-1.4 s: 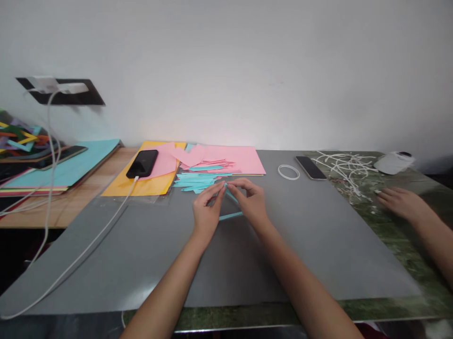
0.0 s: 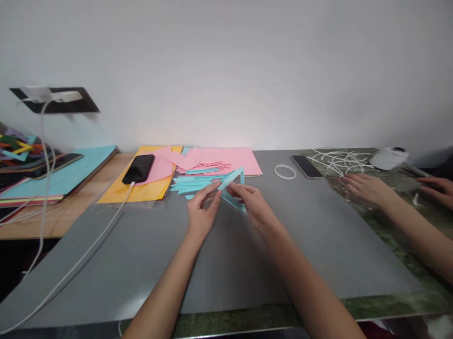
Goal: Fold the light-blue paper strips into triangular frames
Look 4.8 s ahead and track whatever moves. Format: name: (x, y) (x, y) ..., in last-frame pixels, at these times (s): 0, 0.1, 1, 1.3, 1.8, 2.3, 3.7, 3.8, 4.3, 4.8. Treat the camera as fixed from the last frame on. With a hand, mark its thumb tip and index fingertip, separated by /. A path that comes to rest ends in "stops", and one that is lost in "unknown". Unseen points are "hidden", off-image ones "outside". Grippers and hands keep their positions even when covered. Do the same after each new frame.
light-blue paper pyramid frame: (232, 188) (236, 190) (234, 200) (230, 200) (225, 206) (222, 208) (222, 211) stops
left hand: (222, 195)/(221, 184) (223, 197)/(223, 185) (221, 192)/(220, 184) (224, 193)/(220, 194) stops
right hand: (231, 184)/(228, 189) (230, 187)/(227, 191) (224, 190)/(225, 197) (228, 185)/(231, 194) (226, 188)/(229, 197) (223, 189)/(227, 199) (227, 191)/(222, 187) stops

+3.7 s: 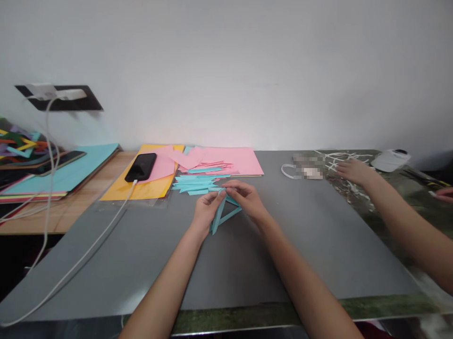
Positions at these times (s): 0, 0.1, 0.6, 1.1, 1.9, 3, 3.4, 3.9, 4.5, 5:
left hand: (226, 194)/(227, 194) (226, 193)/(227, 194) (224, 192)/(226, 194) (223, 192)/(225, 194) (223, 191)/(227, 199) (225, 192)/(227, 192) (227, 194)/(215, 186) (222, 193)/(224, 190) stops

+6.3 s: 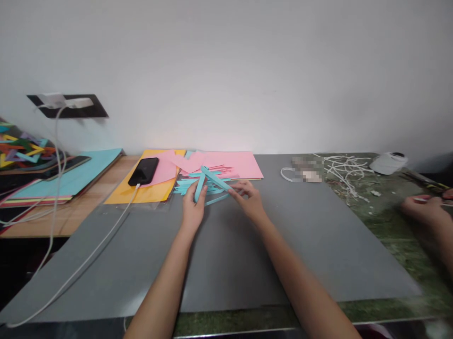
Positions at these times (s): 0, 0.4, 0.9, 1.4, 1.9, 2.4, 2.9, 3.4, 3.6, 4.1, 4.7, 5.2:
light-blue paper pyramid frame: (210, 186) (213, 190) (232, 204) (234, 216) (232, 218) (233, 220) (234, 220) (234, 221) (233, 221) (233, 220) (233, 219) (232, 212)
left hand: (206, 188)/(207, 179) (213, 192)/(215, 187) (231, 203)/(233, 199) (232, 199)/(233, 202) (233, 202)/(237, 204) (236, 203)/(238, 205) (238, 203)/(238, 206) (238, 202)/(236, 208) (237, 202)/(237, 207) (237, 201)/(237, 207) (236, 202)/(231, 203) (232, 202)/(235, 195)
right hand: (230, 192)/(229, 187) (230, 192)/(228, 193) (239, 193)/(237, 189) (241, 198)/(239, 198) (238, 200)/(237, 200) (240, 201)/(241, 203) (241, 200)/(242, 203) (240, 200)/(240, 201) (240, 200)/(241, 202) (239, 201)/(240, 206) (240, 199)/(238, 201) (236, 197)/(232, 197)

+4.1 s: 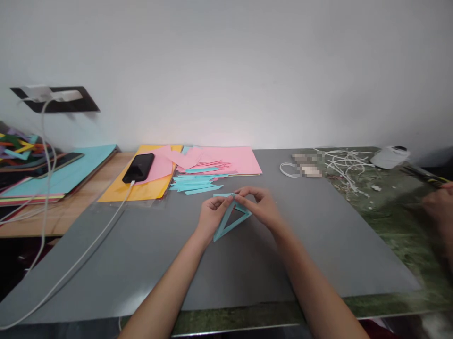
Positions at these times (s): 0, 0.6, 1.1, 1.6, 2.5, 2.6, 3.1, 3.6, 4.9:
left hand: (234, 198)/(234, 203) (233, 199)/(228, 199) (229, 198)/(231, 191) (228, 199)/(229, 191) (222, 193)/(225, 194) (223, 194)/(226, 194) (231, 198)/(224, 188) (230, 197)/(230, 190) (227, 198)/(233, 204)
right hand: (236, 198)/(237, 202) (237, 195)/(235, 197) (233, 194)/(229, 194) (230, 195)/(228, 197) (235, 195)/(234, 193) (235, 198)/(230, 189) (236, 195)/(233, 189) (234, 197)/(229, 190) (237, 199)/(229, 191)

